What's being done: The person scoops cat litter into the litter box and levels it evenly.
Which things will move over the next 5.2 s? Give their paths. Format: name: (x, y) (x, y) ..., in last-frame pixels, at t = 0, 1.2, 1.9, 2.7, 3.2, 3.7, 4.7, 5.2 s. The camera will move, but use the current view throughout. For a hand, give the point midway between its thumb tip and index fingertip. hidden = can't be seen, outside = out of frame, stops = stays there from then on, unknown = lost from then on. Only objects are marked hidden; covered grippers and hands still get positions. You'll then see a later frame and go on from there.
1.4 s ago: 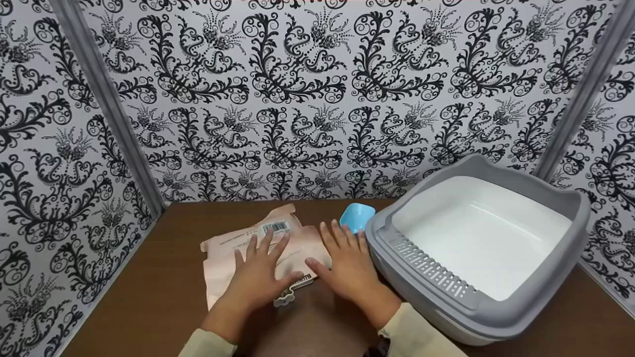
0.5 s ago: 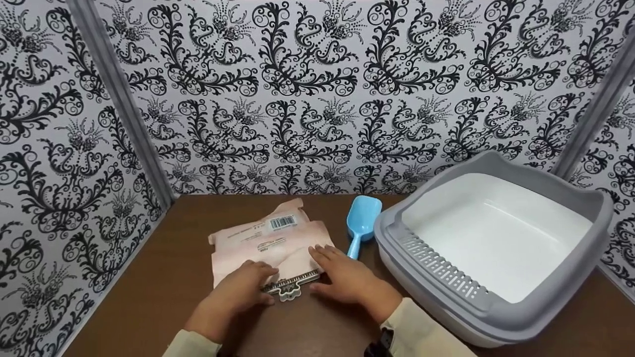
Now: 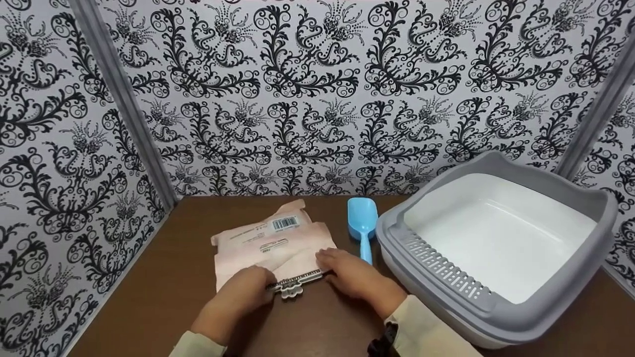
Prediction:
white bag clip: (295, 283) (286, 275) (285, 271) (291, 271) (284, 274) (281, 274) (280, 277) (290, 280)
left hand: (272, 297) (253, 280) (247, 276) unknown
right hand: (323, 269) (329, 259) (321, 251) (330, 251) (290, 270) (289, 274) (291, 277) (303, 281)

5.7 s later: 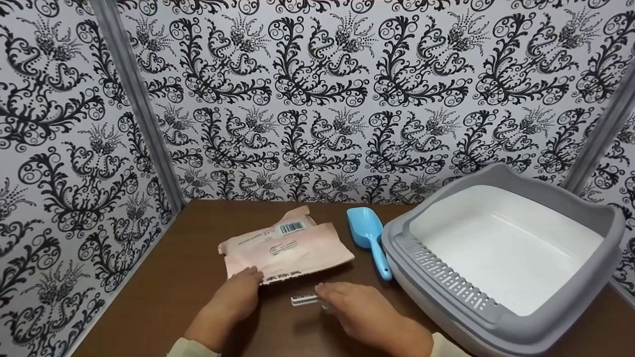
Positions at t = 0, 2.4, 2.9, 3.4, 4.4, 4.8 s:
white bag clip: (311, 299) hidden hidden (361, 355) stops
right hand: (325, 302) outside (327, 353) (320, 292) (336, 262) (337, 262)

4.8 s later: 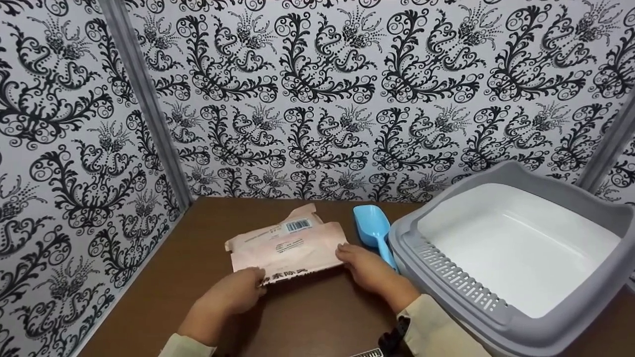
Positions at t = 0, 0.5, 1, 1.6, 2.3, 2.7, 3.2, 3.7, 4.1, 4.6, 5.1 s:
pink cat litter bag: (287, 246) (287, 250) (286, 250) (286, 252) (288, 255) (287, 257) (290, 262) (293, 276) stops
left hand: (264, 292) (239, 274) (245, 276) (252, 285) (251, 292) (251, 299) (259, 313) (260, 325) (285, 341) (304, 336) (305, 332)
right hand: (343, 260) (343, 260) (343, 261) (348, 261) (350, 241) (351, 254) (356, 282) (365, 312) (355, 324) (344, 321) (331, 311)

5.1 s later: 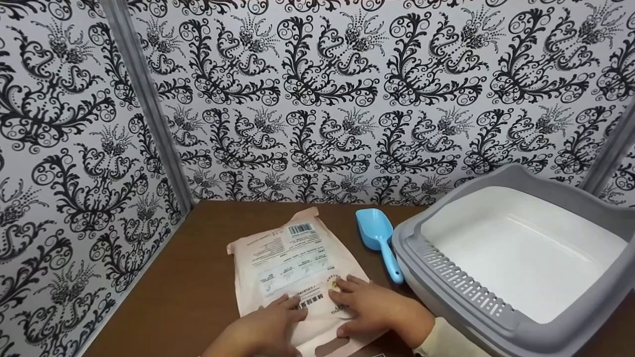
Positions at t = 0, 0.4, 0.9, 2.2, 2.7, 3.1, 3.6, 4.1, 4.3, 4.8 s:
left hand: (308, 338) (310, 331) (312, 330) (302, 320) unknown
right hand: (334, 316) (334, 311) (335, 310) (337, 303) (336, 304) (334, 304) (337, 305) (337, 310) (338, 308) (344, 307)

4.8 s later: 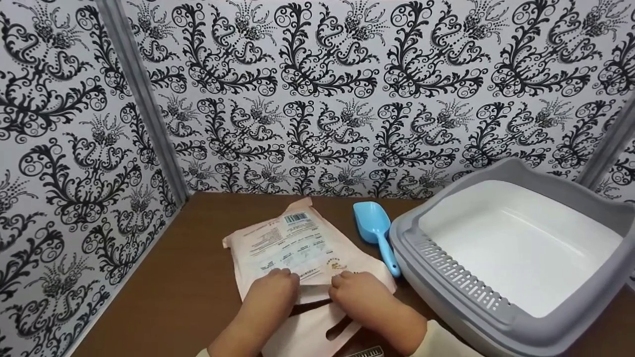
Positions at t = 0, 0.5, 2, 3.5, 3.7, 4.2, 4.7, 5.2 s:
left hand: (292, 293) (292, 266) (312, 250) (311, 259) (311, 259) (311, 261) (306, 264) (306, 266)
right hand: (341, 300) (342, 300) (343, 304) (336, 273) (354, 246) (372, 248) (379, 246) (382, 256)

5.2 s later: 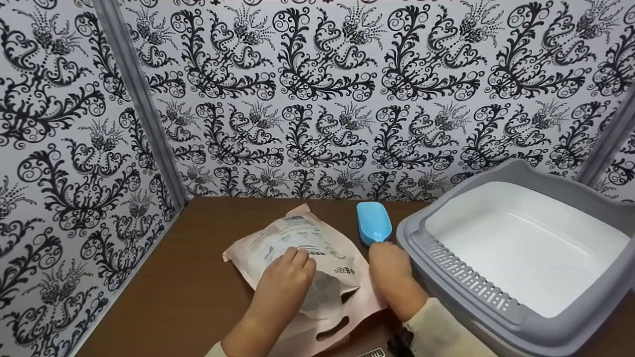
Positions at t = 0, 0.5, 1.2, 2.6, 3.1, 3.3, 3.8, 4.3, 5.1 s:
blue plastic scoop: (375, 229) (370, 229) (368, 220) (373, 235) (373, 254) (374, 264) (372, 276) (364, 297) (350, 292)
left hand: (306, 269) (307, 269) (306, 268) (310, 262) (317, 252) (317, 255) (315, 255) (317, 256) (321, 256)
right hand: (382, 259) (381, 261) (384, 250) (401, 271) (407, 283) (411, 288) (410, 303) (395, 304) (378, 302)

